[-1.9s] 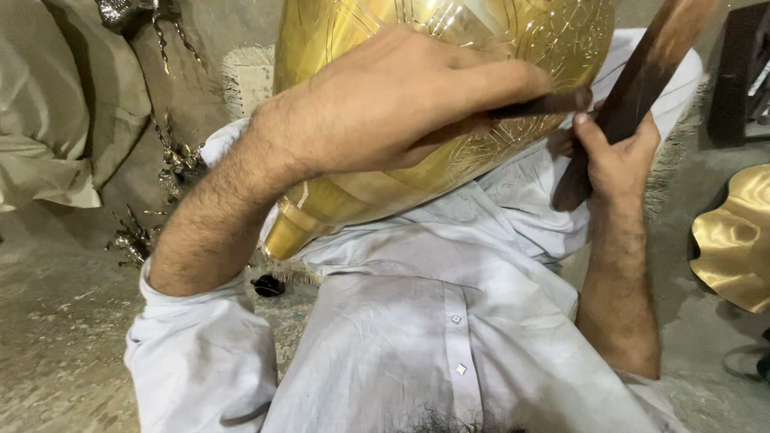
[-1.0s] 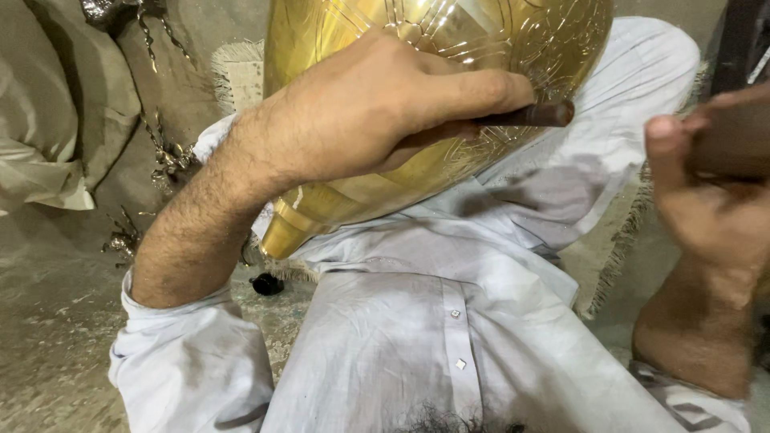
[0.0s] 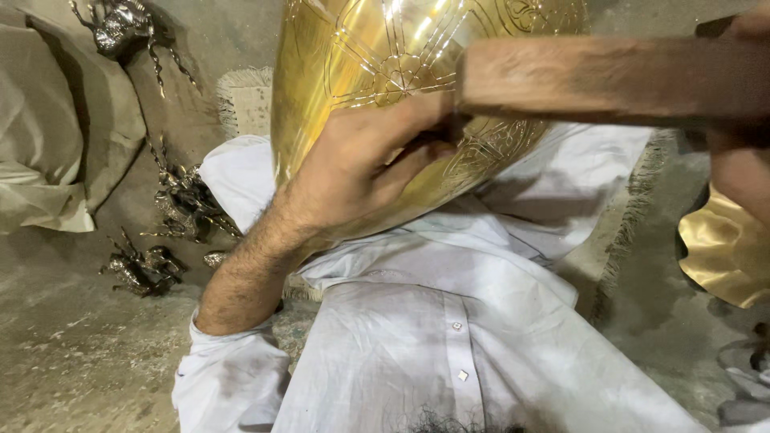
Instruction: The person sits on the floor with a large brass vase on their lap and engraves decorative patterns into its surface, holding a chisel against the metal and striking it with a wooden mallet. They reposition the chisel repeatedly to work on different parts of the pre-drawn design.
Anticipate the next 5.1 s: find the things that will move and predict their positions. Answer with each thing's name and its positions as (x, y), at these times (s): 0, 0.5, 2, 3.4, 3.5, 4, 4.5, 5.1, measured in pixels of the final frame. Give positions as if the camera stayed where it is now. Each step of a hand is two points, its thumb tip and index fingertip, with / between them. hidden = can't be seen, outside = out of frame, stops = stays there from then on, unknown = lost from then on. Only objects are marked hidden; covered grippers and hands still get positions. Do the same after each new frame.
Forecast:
dark metal chisel: (443, 124) (353, 112) (207, 153) (176, 140) (185, 133) (218, 83) (261, 124) (293, 154)
wooden bar mallet: (626, 82) (649, 110) (612, 35) (617, 58) (619, 59) (626, 69) (613, 39) outside
left hand: (429, 145)/(437, 100) (375, 136)/(360, 96) (217, 130)/(190, 127) (185, 117)/(159, 112) (198, 119)/(173, 108) (237, 82)/(208, 49) (293, 109)/(306, 101) (301, 138)/(313, 133)
right hand: (666, 113)/(695, 86) (580, 139)/(608, 118) (546, 25)/(574, 4) (551, 33)/(580, 18) (552, 33)/(577, 26) (558, 48)/(578, 47) outside outside

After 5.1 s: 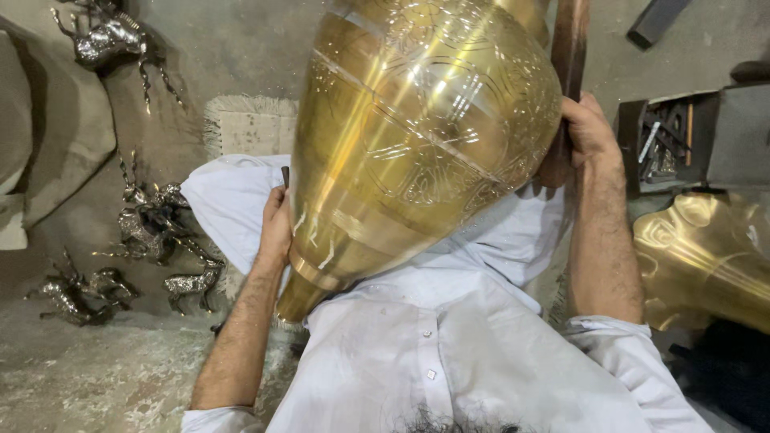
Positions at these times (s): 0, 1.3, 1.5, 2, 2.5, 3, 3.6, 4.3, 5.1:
dark metal chisel: (286, 180) (384, 108) (410, 106) (469, 121) (473, 130) (486, 147) (491, 173) (489, 188) (492, 195)
wooden bar mallet: (565, 78) (580, 172) (605, 172) (577, 169) (669, 141) (599, 163) (611, 215) (591, 227) (574, 234)
left hand: (297, 167)/(306, 163) (384, 142)/(379, 87) (406, 145)/(414, 90) (450, 148)/(483, 97) (450, 153)/(490, 113) (450, 170)/(490, 141) (453, 178)/(502, 171) (447, 185)/(488, 183) (447, 187)/(480, 187)
right hand: (524, 66)/(511, 60) (526, 193)/(546, 183) (547, 192)/(553, 191) (542, 202)/(574, 183) (605, 174)/(648, 156) (580, 171)/(628, 163) (569, 210)/(605, 206) (557, 217)/(593, 218) (548, 219)/(583, 231)

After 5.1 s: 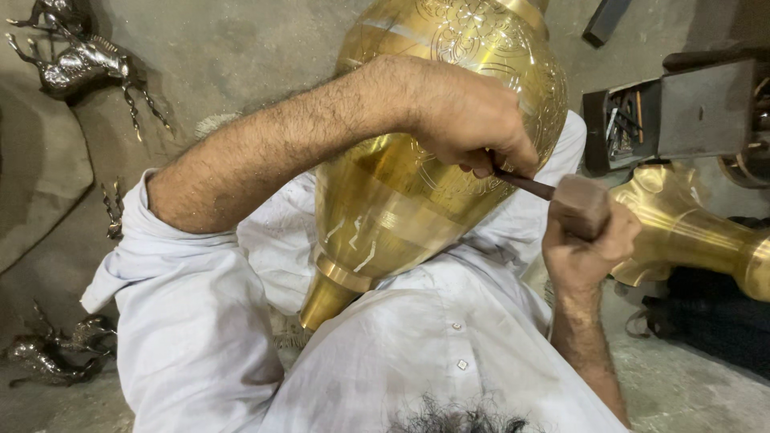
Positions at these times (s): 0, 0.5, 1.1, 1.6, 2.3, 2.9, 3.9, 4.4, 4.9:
dark metal chisel: (525, 183) (519, 173) (509, 144) (512, 159) (504, 141) (484, 112) (458, 104) (466, 116) (481, 133)
wooden bar mallet: (581, 210) (620, 204) (658, 168) (605, 182) (609, 137) (675, 63) (565, 46) (586, 61) (676, 104)
left hand: (483, 181)/(512, 178) (480, 170)/(520, 166) (478, 164)/(515, 141) (475, 169)/(512, 153) (473, 158)/(518, 123) (462, 144)/(486, 98) (446, 139)/(450, 90) (451, 145)/(466, 103) (462, 161)/(491, 116)
right hand: (557, 200)/(588, 207) (563, 202)/(598, 194) (586, 186)/(612, 182) (583, 179)/(612, 170) (601, 151)/(640, 139) (613, 111)/(644, 89) (592, 73)/(623, 42) (587, 93)/(617, 67) (590, 118)/(624, 99)

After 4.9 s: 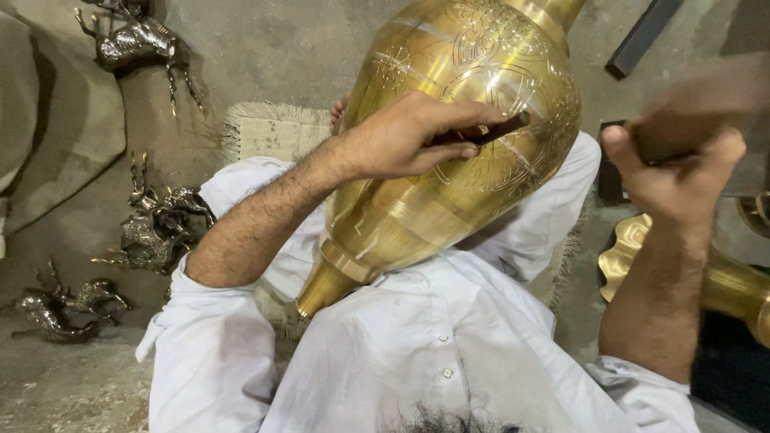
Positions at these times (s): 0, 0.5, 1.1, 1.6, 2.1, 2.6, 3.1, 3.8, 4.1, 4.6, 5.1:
dark metal chisel: (497, 131) (501, 157) (501, 183) (501, 163) (494, 138) (498, 157) (486, 134) (440, 117) (425, 119) (412, 131) (398, 146)
wooden bar mallet: (692, 120) (690, 181) (613, 213) (609, 208) (570, 182) (673, 188) (678, 146) (620, 39) (570, 31) (500, 41) (378, 67)
left hand: (476, 157)/(509, 115) (474, 170)/(514, 148) (468, 186)/(506, 179) (475, 167)/(515, 161) (465, 158)/(508, 125) (469, 169)/(516, 143) (463, 157)/(497, 117) (437, 145)/(433, 101) (434, 148)/(422, 112) (425, 151)/(406, 122) (421, 155)/(400, 145)
right hand: (606, 130)/(640, 113) (595, 174)/(624, 161) (598, 193)/(621, 192) (563, 202)/(585, 201) (567, 196)/(595, 185) (625, 185)/(653, 175) (616, 163)/(628, 154) (574, 72)/(565, 53) (574, 52)/(558, 31) (589, 34)/(561, 11) (480, 38)/(456, 29)

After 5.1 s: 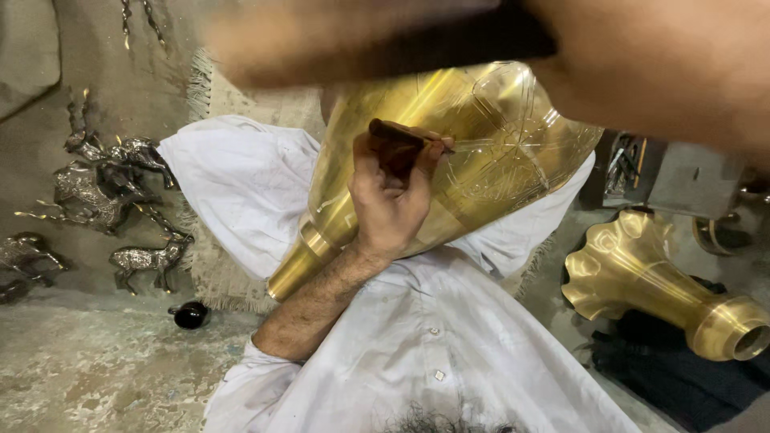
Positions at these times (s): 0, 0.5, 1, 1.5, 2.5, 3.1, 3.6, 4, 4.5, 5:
dark metal chisel: (407, 136) (435, 119) (481, 108) (520, 155) (542, 168) (542, 176) (542, 171) (536, 154) (505, 119) (463, 92)
wooden bar mallet: (403, 42) (497, 43) (633, 57) (698, 181) (659, 214) (621, 211) (668, 209) (639, 193) (637, 108) (651, 119)
left hand: (431, 150)/(410, 136) (441, 140)/(429, 108) (469, 144)/(484, 92) (486, 171)/(542, 146) (505, 178)/(561, 161) (499, 181)/(548, 171) (501, 184)/(550, 167) (497, 169)/(555, 145) (479, 146)/(512, 97) (459, 127)/(475, 73)
right hand: (531, 31)/(504, 13) (599, 42)/(590, 12) (633, 89)/(655, 61) (612, 176)/(645, 164) (613, 206)/(648, 204) (619, 208)/(648, 206) (609, 209)/(641, 204) (612, 201)/(658, 191) (639, 143)/(680, 116) (623, 172)/(676, 137)

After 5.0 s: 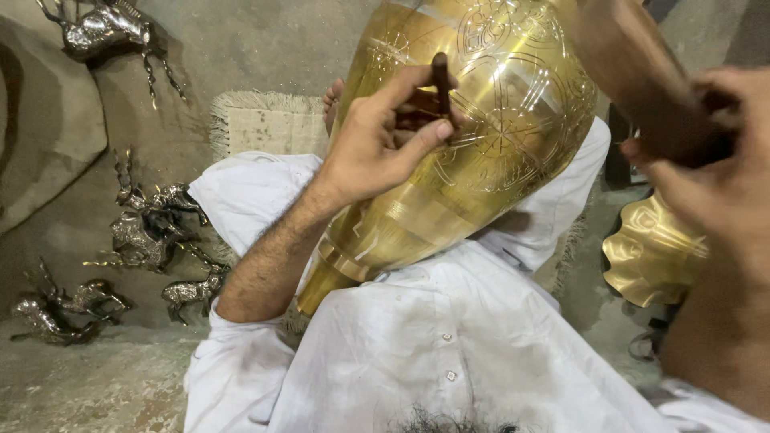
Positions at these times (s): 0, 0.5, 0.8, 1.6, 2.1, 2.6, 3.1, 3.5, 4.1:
dark metal chisel: (443, 94) (533, 101) (534, 106) (526, 100) (515, 104) (514, 102) (533, 118) (530, 117) (536, 122)
wooden bar mallet: (650, 84) (626, 126) (664, 88) (757, 27) (645, 55) (674, 38) (746, 58) (756, 86) (632, 99)
left hand: (445, 127)/(451, 73) (511, 134)/(541, 84) (508, 138)/(536, 85) (504, 133)/(530, 83) (498, 138)/(514, 90) (495, 138)/(512, 87) (503, 150)/(537, 109) (504, 150)/(531, 105) (510, 152)/(542, 109)
right hand: (631, 144)/(680, 98) (615, 163)/(645, 152) (650, 137)/(684, 106) (678, 93)/(710, 69) (674, 92)/(709, 60) (663, 96)/(703, 54) (633, 108)/(668, 84) (671, 122)/(704, 101) (626, 134)/(661, 104)

